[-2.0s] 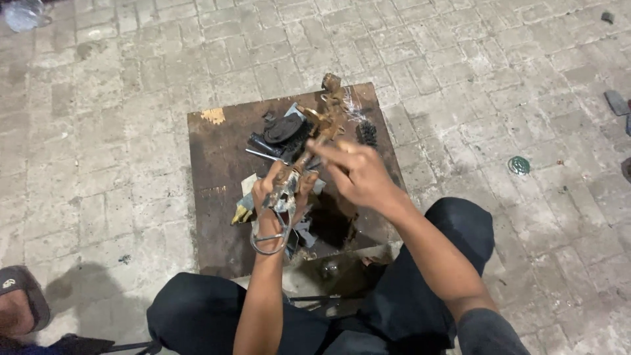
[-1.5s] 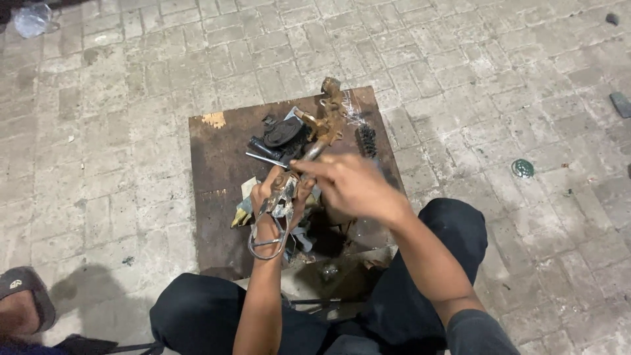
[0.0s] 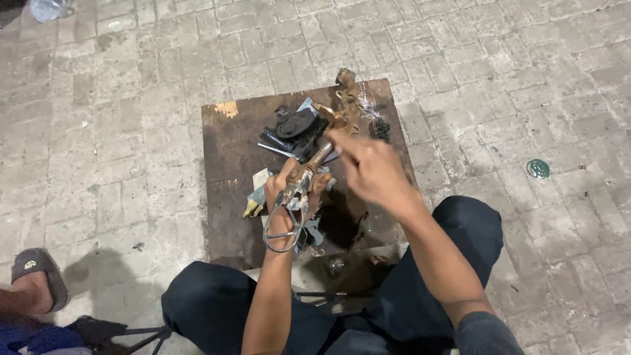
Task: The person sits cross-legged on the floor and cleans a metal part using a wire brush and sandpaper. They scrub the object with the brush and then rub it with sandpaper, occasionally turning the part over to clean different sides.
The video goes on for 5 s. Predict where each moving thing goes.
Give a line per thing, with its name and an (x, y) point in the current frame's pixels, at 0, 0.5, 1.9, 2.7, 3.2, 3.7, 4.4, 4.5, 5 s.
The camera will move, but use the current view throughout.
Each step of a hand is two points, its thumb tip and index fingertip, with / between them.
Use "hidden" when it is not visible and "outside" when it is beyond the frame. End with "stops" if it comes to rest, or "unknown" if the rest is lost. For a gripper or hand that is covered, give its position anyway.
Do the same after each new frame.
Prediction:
rusty metal footrest bar: (330, 143) (331, 142) (332, 143) (327, 151) (356, 154) (360, 162) (352, 168) stops
small brown sandpaper piece: (331, 137) (332, 133) (317, 159) (321, 145) (348, 163) (351, 182) (337, 193) (337, 192) (331, 198)
left hand: (327, 170)/(303, 194) (332, 168)/(304, 185) (332, 171)/(306, 185) (333, 177)/(308, 184) (339, 188)/(307, 206) (307, 190)/(312, 199) (306, 200)/(301, 205) (310, 208)/(298, 204) (304, 212)/(298, 196)
right hand: (347, 153)/(321, 134) (360, 151)/(333, 129) (353, 175)/(318, 165) (355, 161)/(321, 138) (366, 179)/(344, 158) (363, 195)/(348, 179) (349, 206)/(337, 192) (348, 204)/(337, 189) (340, 198)/(329, 193)

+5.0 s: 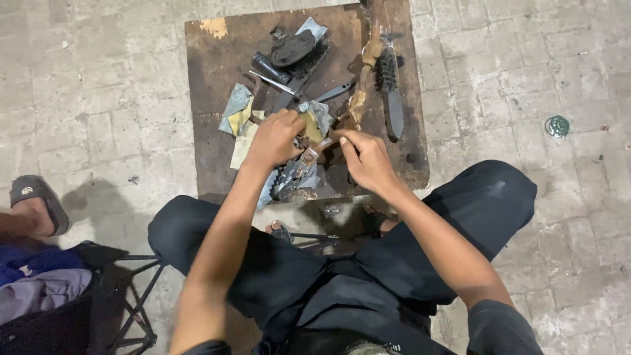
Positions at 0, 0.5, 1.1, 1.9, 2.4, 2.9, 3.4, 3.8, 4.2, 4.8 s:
rusty metal footrest bar: (357, 102) (353, 102) (353, 102) (348, 103) (351, 104) (351, 105) (351, 107) (350, 104) (340, 102) (340, 102)
small brown sandpaper piece: (335, 136) (315, 149) (310, 152) (307, 154) (308, 154) (307, 152) (321, 170) (363, 171) (404, 151) (404, 128)
left hand: (305, 149)/(299, 132) (292, 161)/(298, 137) (309, 176)/(301, 149) (306, 173)/(297, 149) (309, 176)/(300, 148) (307, 177)/(301, 150) (310, 180)/(301, 152) (318, 171)/(303, 146) (203, 123)/(184, 123) (204, 126)/(164, 119)
right hand: (345, 137)/(333, 130) (318, 153)/(315, 151) (311, 153)/(308, 154) (311, 158)/(309, 158) (311, 159)/(314, 162) (308, 156)/(312, 162) (323, 174)/(326, 178) (358, 160)/(358, 163) (400, 143)/(402, 151) (399, 115)/(401, 123)

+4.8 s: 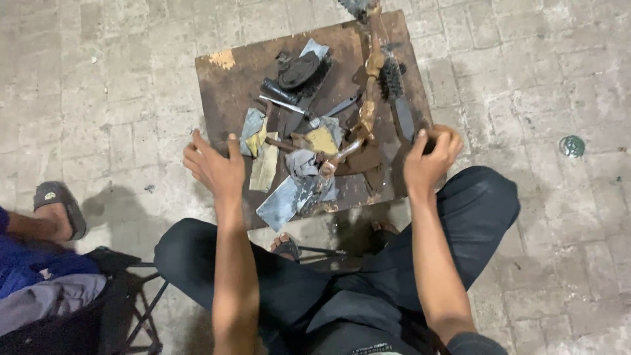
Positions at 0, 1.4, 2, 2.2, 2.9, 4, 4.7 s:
small brown sandpaper piece: (430, 141) (333, 172) (338, 175) (335, 175) (338, 170) (363, 175) (381, 179)
left hand: (234, 137)/(198, 131) (327, 193)/(326, 156) (328, 192)/(327, 155) (328, 191)/(328, 155) (329, 191)/(327, 156) (343, 194)/(353, 173) (352, 198)/(353, 171)
right hand: (425, 128)/(427, 137) (335, 173)/(338, 177) (344, 179)/(345, 182) (337, 177)/(340, 175) (347, 175)/(337, 171) (365, 182)/(363, 174) (388, 191)/(381, 181)

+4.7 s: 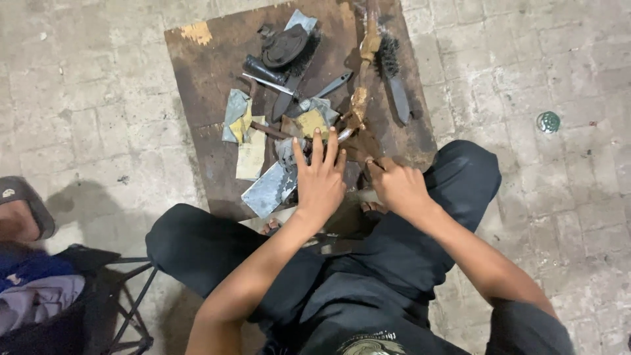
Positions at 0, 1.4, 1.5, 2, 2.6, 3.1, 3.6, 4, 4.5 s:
small brown sandpaper piece: (370, 161) (336, 153) (324, 152) (311, 153) (313, 153) (314, 159) (312, 153) (317, 152) (315, 146)
left hand: (340, 181)/(341, 153) (323, 179)/(326, 139) (318, 182)/(306, 134) (315, 176)/(309, 137) stops
right hand: (377, 173)/(370, 162) (347, 164)/(339, 152) (333, 164)/(326, 148) (319, 161)/(308, 146) (324, 165)/(308, 152) (330, 170)/(309, 159) (327, 168)/(306, 153) (332, 170)/(314, 152) (328, 166)/(311, 145)

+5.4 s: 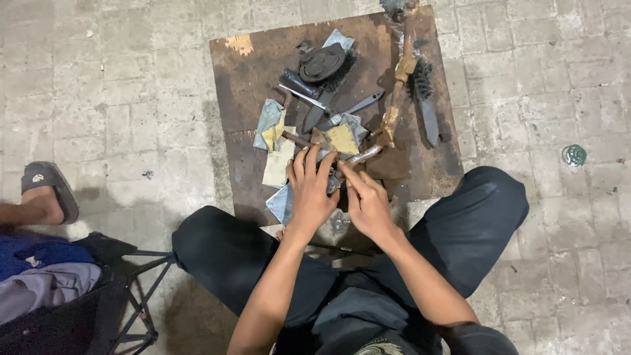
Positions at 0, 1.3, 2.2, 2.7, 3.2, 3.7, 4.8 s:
rusty metal footrest bar: (390, 115) (391, 115) (390, 116) (392, 116) (391, 114) (391, 111) (390, 103)
left hand: (337, 191)/(336, 154) (339, 190)/(337, 154) (338, 190)/(336, 153) (337, 189)/(336, 153) (336, 190)/(335, 151) (336, 187)/(335, 150) (333, 177)/(333, 140)
right hand: (352, 183)/(337, 164) (356, 174)/(344, 158) (352, 181)/(342, 166) (347, 180)/(339, 165) (347, 181)/(339, 170) (349, 176)/(338, 160) (348, 170)/(333, 154)

